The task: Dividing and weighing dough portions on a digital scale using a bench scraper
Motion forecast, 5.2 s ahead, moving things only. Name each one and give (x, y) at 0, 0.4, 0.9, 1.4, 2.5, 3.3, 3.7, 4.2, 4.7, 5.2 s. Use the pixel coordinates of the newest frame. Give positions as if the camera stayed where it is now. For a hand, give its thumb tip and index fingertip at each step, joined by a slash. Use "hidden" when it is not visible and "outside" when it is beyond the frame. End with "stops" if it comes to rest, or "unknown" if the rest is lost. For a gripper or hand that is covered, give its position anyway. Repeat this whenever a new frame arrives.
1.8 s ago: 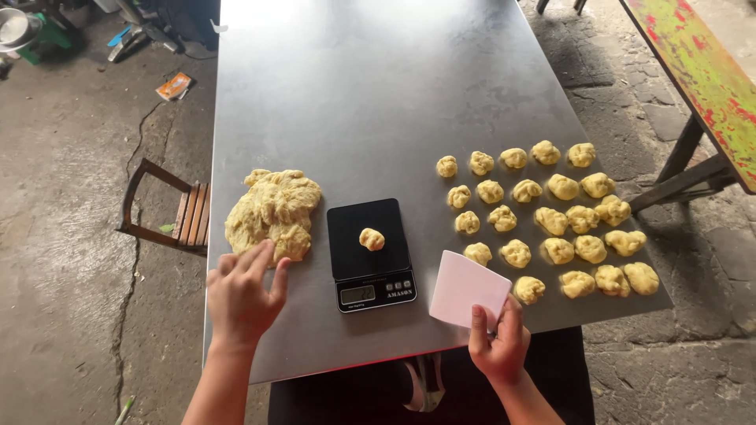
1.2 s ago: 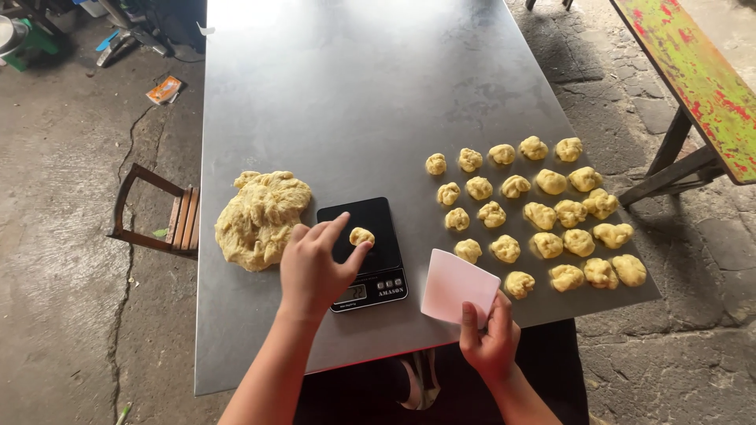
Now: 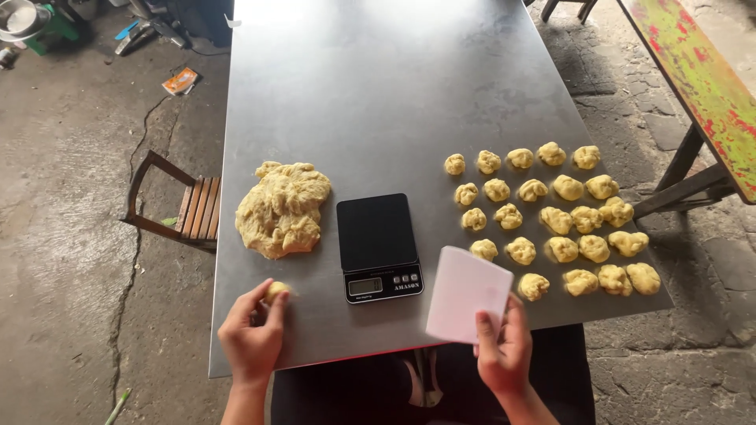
white plastic bench scraper: (468, 295) (447, 295) (470, 286) (461, 286) (449, 285) (438, 262) stops
small yellow dough ball: (278, 292) (269, 284) (363, 236) (363, 236) (363, 236) (363, 236) (363, 236) (364, 232) (366, 232) (410, 339)
left hand: (282, 294)/(270, 282) (276, 287)/(256, 276) (363, 254)/(349, 226) (266, 302)/(265, 302) (278, 302)/(275, 301) (333, 283)/(327, 270) (348, 254)/(335, 236) (364, 240)/(357, 231) (366, 232)/(360, 233) (408, 341)/(399, 337)
right hand: (481, 315)/(492, 292) (462, 310)/(469, 288) (483, 302)/(497, 279) (472, 298)/(490, 267) (458, 288)/(476, 254) (449, 264)/(469, 235) (450, 268)/(467, 243) (469, 352)/(470, 342) (467, 357)/(465, 346) (422, 372)/(440, 313)

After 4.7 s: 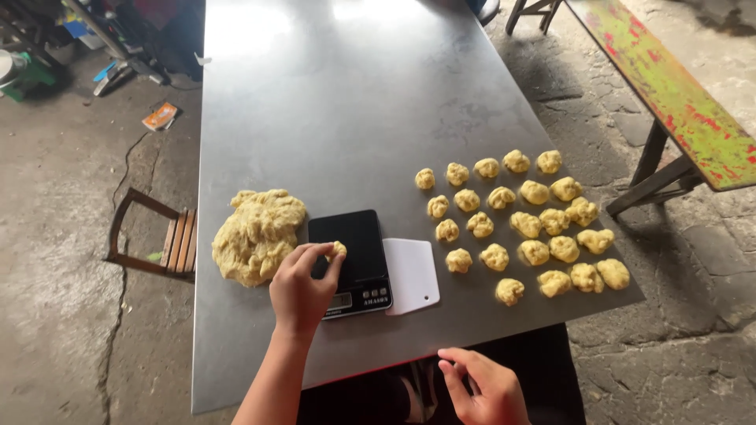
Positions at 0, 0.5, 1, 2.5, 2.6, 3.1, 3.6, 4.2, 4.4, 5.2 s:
white plastic bench scraper: (409, 275) (409, 275) (409, 275) (409, 275) (409, 275) (407, 274) (419, 286) (464, 331) (486, 376) (472, 416)
small yellow dough ball: (337, 251) (387, 354) (404, 366) (473, 297) stops
left hand: (338, 251)/(331, 253) (384, 356)/(375, 353) (395, 390)/(396, 371) (271, 300)/(221, 293) (273, 302)/(223, 292) (276, 301)/(229, 290) (276, 300)/(229, 288) (278, 295)/(231, 283) (281, 289)/(243, 270) (272, 276)/(267, 263)
right hand: (442, 367)/(441, 356) (401, 387)/(414, 325) (402, 384)/(399, 358) (389, 305)/(448, 253) (393, 306)/(446, 252) (395, 307)/(451, 251) (422, 318)/(448, 300) (515, 326)/(500, 327) (511, 335)/(501, 342) (491, 405)/(445, 373)

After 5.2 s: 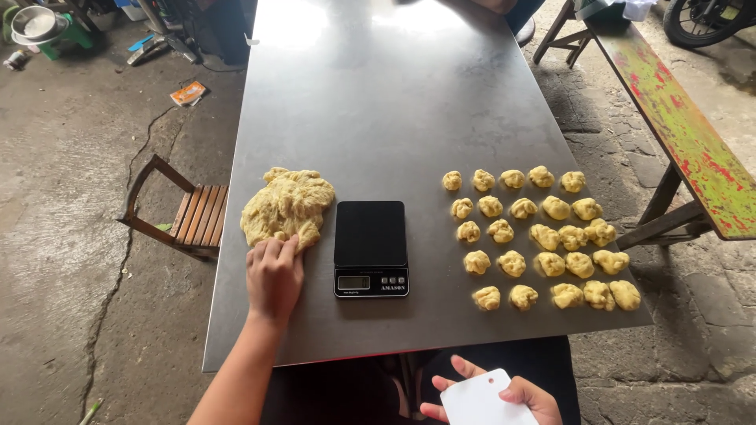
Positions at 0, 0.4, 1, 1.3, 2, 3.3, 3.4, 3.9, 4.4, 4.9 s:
white plastic bench scraper: (484, 403) (470, 403) (468, 381) (460, 352) (266, 260) (377, 290) (412, 303) (454, 335) (455, 342) (452, 348)
small yellow dough ball: hidden hidden hidden hidden (280, 281) (276, 299) (279, 297) (260, 295) (262, 291) (273, 287)
left hand: (298, 250)/(295, 237) (284, 276)/(282, 263) (286, 269)/(289, 260) (276, 290)/(275, 283) (276, 293)/(276, 290) (290, 307)/(260, 289) (301, 303)/(270, 280) (262, 293)/(250, 285) (266, 296)/(256, 277) (267, 307)/(282, 286)
right hand: (503, 395)/(457, 364) (486, 394)/(451, 374) (482, 401)/(467, 360) (478, 359)/(476, 303) (297, 267)/(242, 254) (395, 299)/(403, 253) (426, 316)/(442, 269) (466, 352)/(489, 305) (466, 358)/(489, 310) (463, 366)/(485, 316)

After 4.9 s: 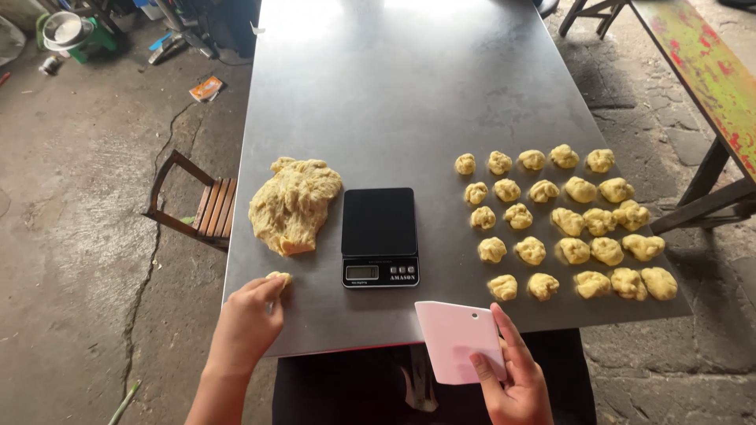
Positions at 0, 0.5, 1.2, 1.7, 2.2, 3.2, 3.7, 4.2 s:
small yellow dough ball: (279, 280) (272, 288) (285, 273) (299, 288) (303, 303) (293, 259) (337, 210) (371, 220)
left hand: (273, 300)/(288, 278) (264, 305)/(281, 270) (287, 287)/(290, 274) (307, 293)/(301, 288) (313, 316)/(304, 291) (300, 262)/(292, 250) (341, 214)/(338, 205) (296, 290)/(289, 276)

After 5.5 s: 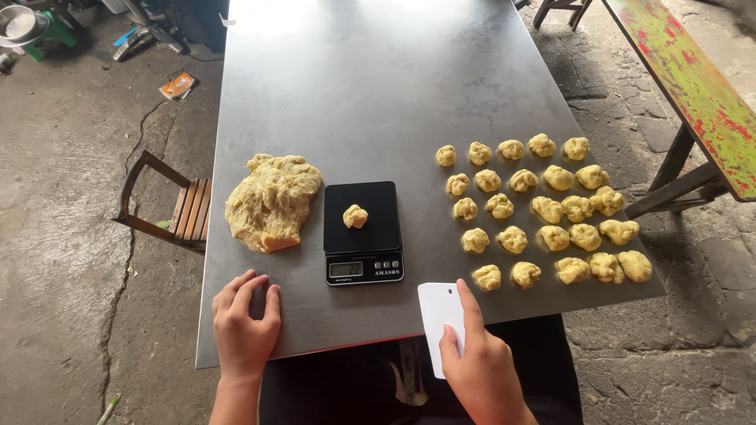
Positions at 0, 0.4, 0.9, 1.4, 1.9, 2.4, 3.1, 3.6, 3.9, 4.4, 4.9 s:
white plastic bench scraper: (442, 325) (435, 326) (415, 341) (393, 331) (362, 312) (362, 312) (362, 312) (362, 312) (362, 312) (362, 312) (366, 318)
small yellow dough ball: (354, 216) (354, 216) (354, 216) (354, 216) (354, 216) (354, 216) (363, 212) (412, 150) (412, 160) stops
left hand: (272, 289)/(265, 279) (272, 289)/(265, 281) (270, 289)/(265, 285) (268, 290)/(264, 284) (268, 290)/(262, 284) (270, 291)/(263, 285) (266, 289)/(262, 286) (265, 290)/(263, 288) (267, 290)/(265, 287) (272, 269)/(235, 249) (276, 245)/(272, 228)
right hand: (450, 334)/(463, 286) (439, 331)/(466, 284) (427, 345)/(449, 325) (413, 349)/(412, 336) (380, 353)/(412, 331) (361, 257)/(369, 223) (361, 212)/(365, 208) (413, 152)/(416, 150) (408, 159)/(425, 138) (358, 373)/(357, 340) (380, 340)/(357, 334)

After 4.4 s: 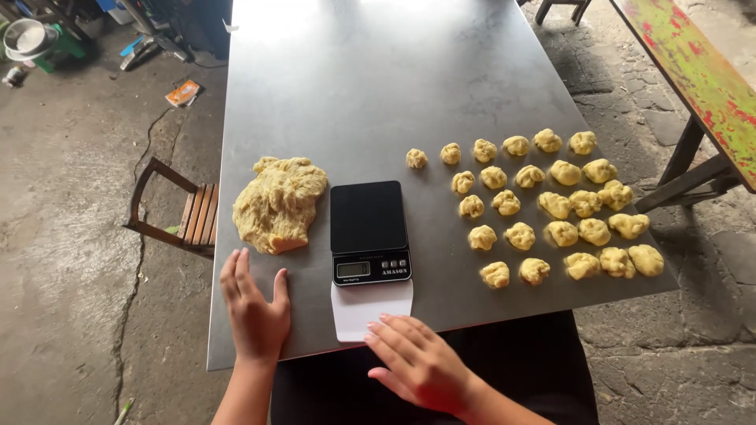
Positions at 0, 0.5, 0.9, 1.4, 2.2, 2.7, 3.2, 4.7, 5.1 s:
white plastic bench scraper: (371, 311) (375, 318) (397, 336) (284, 239) (258, 229) (448, 320) (473, 342) (390, 335) (391, 325)
left hand: (280, 271)/(244, 251) (283, 246)/(280, 230) (271, 274)/(276, 266) (266, 280)/(272, 271) (269, 283)/(273, 276) (270, 280)/(258, 265) (271, 277)/(262, 264) (263, 282)/(262, 279) (261, 281)/(259, 277)
right hand: (368, 373)/(367, 339) (389, 339)/(367, 334) (429, 358)/(399, 349) (328, 242)/(278, 217) (299, 241)/(241, 210) (471, 332)/(482, 297) (497, 354)/(509, 317) (430, 356)/(393, 357) (409, 349)/(393, 344)

